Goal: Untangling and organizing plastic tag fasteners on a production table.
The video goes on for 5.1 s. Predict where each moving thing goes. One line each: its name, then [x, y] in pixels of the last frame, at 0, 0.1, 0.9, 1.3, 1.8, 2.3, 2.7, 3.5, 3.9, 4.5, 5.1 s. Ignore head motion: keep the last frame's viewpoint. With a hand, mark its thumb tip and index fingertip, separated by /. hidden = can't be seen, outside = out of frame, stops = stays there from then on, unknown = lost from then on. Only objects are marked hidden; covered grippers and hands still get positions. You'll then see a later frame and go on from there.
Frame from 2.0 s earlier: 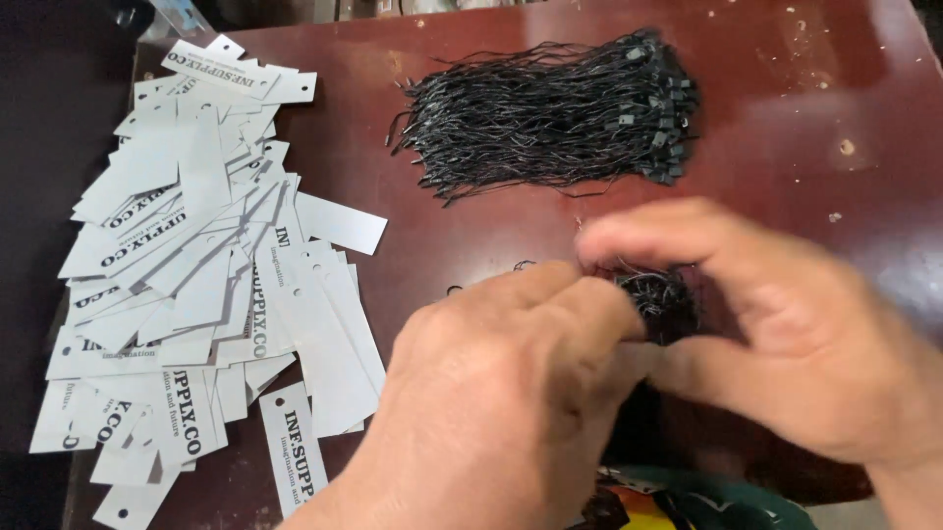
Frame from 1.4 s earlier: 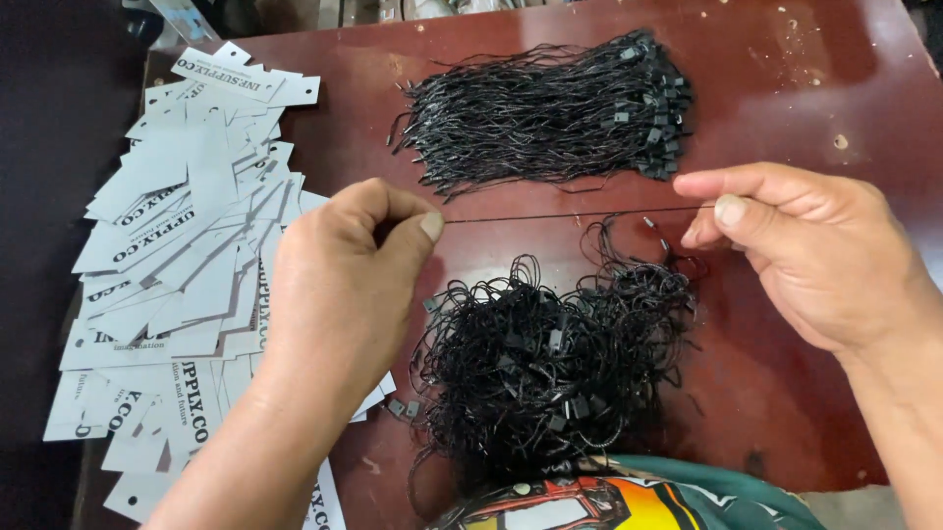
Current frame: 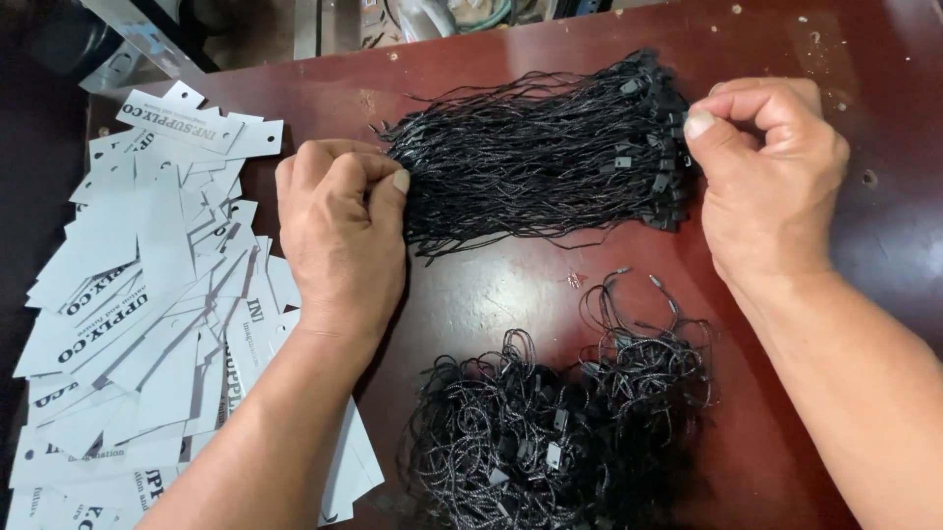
left hand: [395, 174]/[391, 186] [392, 177]/[392, 186] [390, 178]/[390, 185] [389, 178]/[388, 185] [388, 178]/[389, 185] [389, 179]/[390, 187] [382, 177]/[392, 182] [466, 342]/[474, 319] [388, 377]/[392, 363] [456, 400]/[457, 378] [454, 378]/[484, 351]
right hand: [697, 121]/[698, 116] [698, 118]/[698, 109] [691, 109]/[692, 106] [693, 110]/[691, 114] [690, 111]/[686, 111] [685, 116]/[682, 113] [699, 113]/[687, 108] [605, 413]/[599, 390] [612, 384]/[606, 369] [628, 365]/[624, 343] [665, 352]/[649, 330]

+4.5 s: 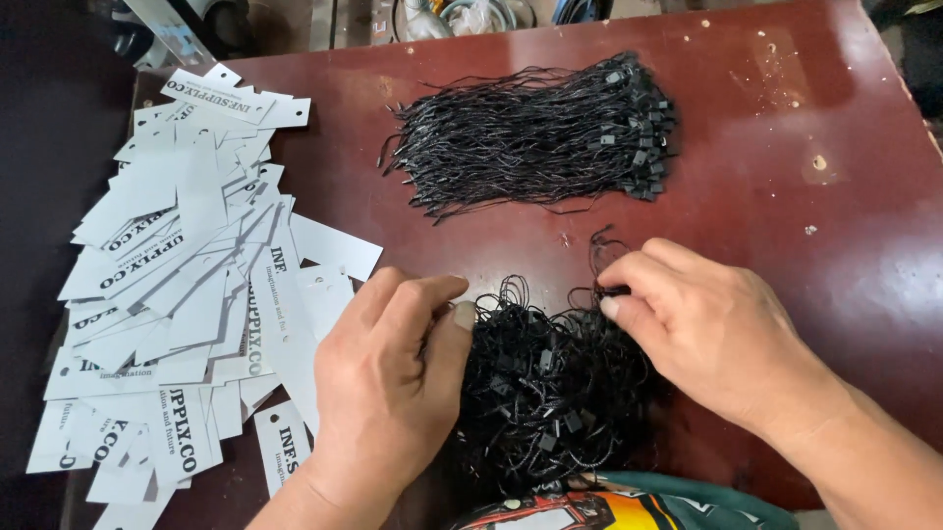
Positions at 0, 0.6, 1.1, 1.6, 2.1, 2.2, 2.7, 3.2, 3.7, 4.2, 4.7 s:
black string tag fastener: hidden [618, 292] [630, 294] [639, 291] [632, 237] [664, 266] [680, 253] [601, 206] [622, 263] [574, 211] [549, 123]
left hand: [461, 307]/[462, 291] [457, 317]/[484, 296] [452, 314]/[440, 324] [545, 297]/[544, 244] [551, 275]/[541, 295] [528, 296]/[512, 332] [594, 299]/[597, 324] [453, 255]/[445, 281] [625, 297]/[620, 302] [437, 230]/[440, 262] [416, 133]/[421, 144]
right hand: [610, 304]/[607, 288] [642, 290]/[629, 273] [663, 287]/[670, 276] [685, 281]/[696, 278] [757, 190]/[771, 177] [789, 191]/[803, 171] [782, 193]/[800, 180] [755, 166]/[769, 154] [652, 191]/[659, 187] [704, 185]/[716, 181] [687, 101]/[694, 96]

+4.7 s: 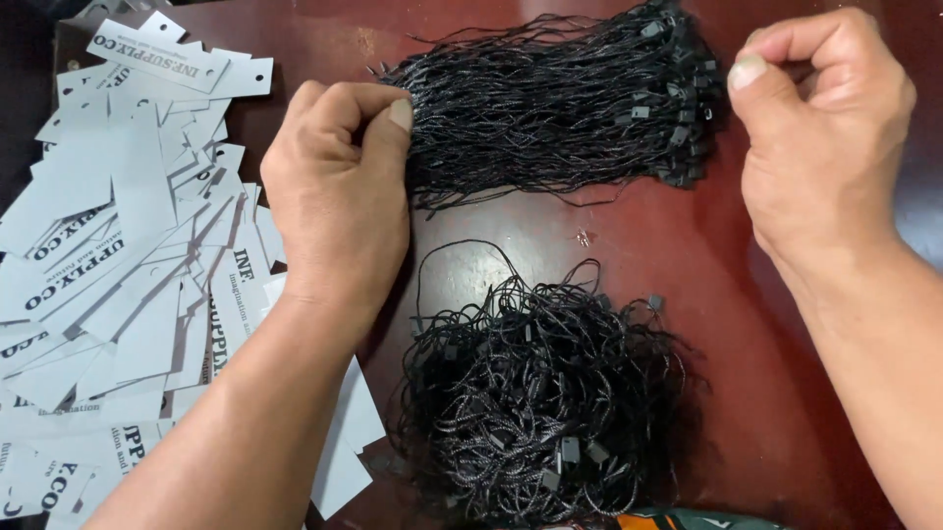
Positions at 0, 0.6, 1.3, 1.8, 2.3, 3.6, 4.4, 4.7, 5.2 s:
left hand: [399, 107]/[406, 122] [399, 99]/[404, 112] [400, 101]/[404, 109] [396, 101]/[403, 110] [401, 102]/[404, 114] [366, 119]/[372, 97] [574, 351]/[551, 323] [571, 360]/[540, 334] [566, 360]/[536, 335]
right hand: [745, 60]/[757, 53] [722, 41]/[723, 37] [725, 43]/[718, 45] [724, 47]/[714, 48] [721, 51]/[709, 47] [663, 346]/[653, 329] [659, 365]/[672, 374] [670, 376]/[671, 358] [676, 396]/[677, 387]

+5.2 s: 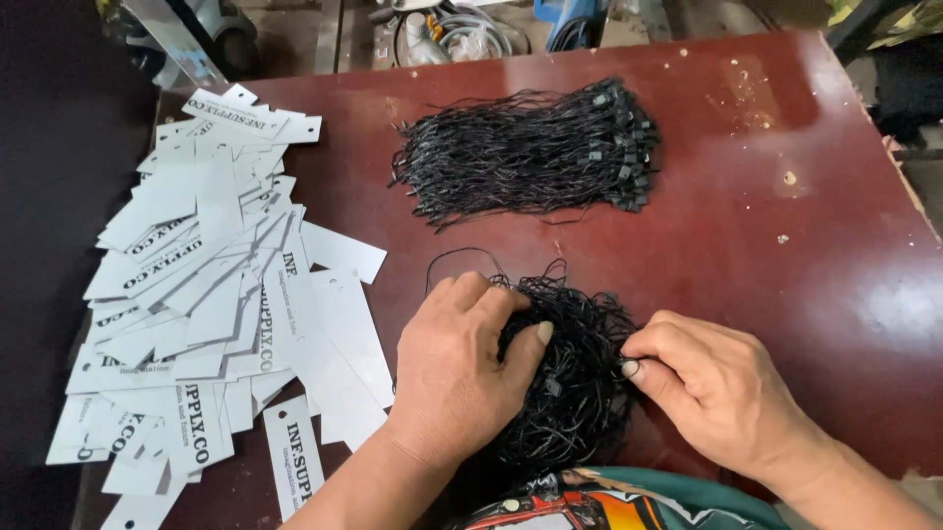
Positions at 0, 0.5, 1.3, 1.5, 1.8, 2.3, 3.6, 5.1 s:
black string tag fastener: [619, 364] [631, 361] [654, 342] [652, 357] [652, 366] [654, 350] [700, 371] [554, 155]
left hand: [542, 327]/[519, 311] [544, 317]/[524, 302] [658, 381]/[658, 307] [649, 385]/[651, 310] [653, 401]/[661, 338] [633, 354]/[636, 360] [710, 413]/[698, 414] [422, 159]/[418, 192]
right hand: [632, 362]/[633, 357] [646, 362]/[655, 363] [673, 353]/[664, 330] [672, 360]/[662, 343] [663, 379]/[674, 377] [695, 354]/[689, 344] [732, 368]/[738, 334] [688, 143]/[703, 130]

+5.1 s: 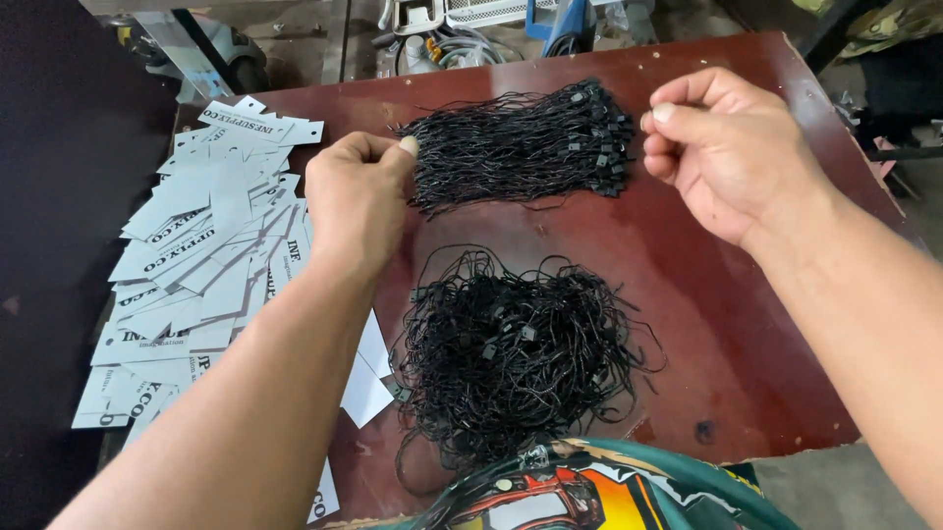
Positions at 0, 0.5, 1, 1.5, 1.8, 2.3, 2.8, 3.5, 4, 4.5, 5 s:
black string tag fastener: [530, 131] [518, 132] [511, 137] hidden hidden hidden hidden hidden hidden hidden hidden
black string tag fastener: hidden hidden hidden hidden hidden hidden [614, 299] [631, 290] [634, 207] [589, 239] [533, 250]
left hand: [412, 138]/[409, 167] [413, 142]/[405, 161] [404, 145]/[405, 161] [397, 148]/[401, 144] [452, 202]/[457, 190] [519, 295]/[522, 290] [519, 295]/[523, 288] [520, 267]/[516, 240] [580, 275]/[584, 290] [620, 273]/[616, 288] [435, 258]/[442, 276]
right hand: [653, 118]/[664, 104] [623, 126]/[621, 120] [616, 124]/[612, 120] [647, 119]/[642, 99] [649, 277]/[635, 269] [617, 322]/[619, 320] [652, 306]/[627, 291] [684, 276]/[678, 272] [726, 104]/[705, 123] [665, 138]/[658, 142] [627, 231]/[620, 221]

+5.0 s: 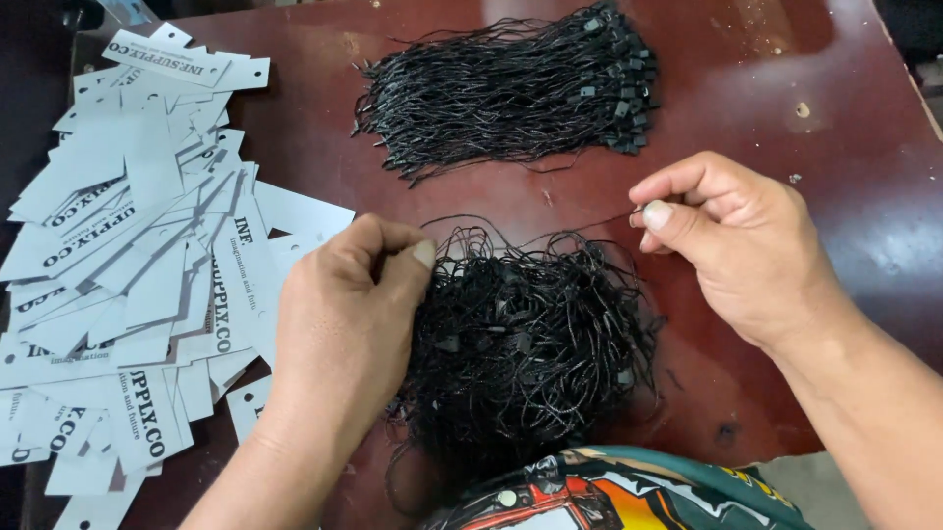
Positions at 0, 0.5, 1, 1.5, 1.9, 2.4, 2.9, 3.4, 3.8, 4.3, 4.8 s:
black string tag fastener: [538, 236] [562, 258] [511, 214] [529, 101] [523, 74] [516, 72] hidden hidden hidden hidden hidden
black string tag fastener: hidden hidden hidden hidden hidden hidden hidden hidden [604, 243] [654, 189] [630, 240]
left hand: [419, 251]/[428, 272] [569, 293]/[572, 298] [384, 233]/[390, 255] [391, 124]/[389, 145] [390, 99]/[395, 104] [387, 101]/[392, 103] [367, 83]/[372, 72] [515, 217]/[523, 209] [537, 233]/[536, 203] [578, 253]/[581, 263] [623, 276]/[626, 288]
right hand: [650, 208]/[642, 196] [589, 202]/[581, 200] [630, 209]/[630, 189] [662, 68]/[664, 62] [651, 40]/[653, 54] [645, 46]/[639, 48] [669, 51]/[669, 28] [609, 257]/[595, 239] [640, 262]/[636, 246] [776, 105]/[777, 111] [667, 201]/[667, 183]

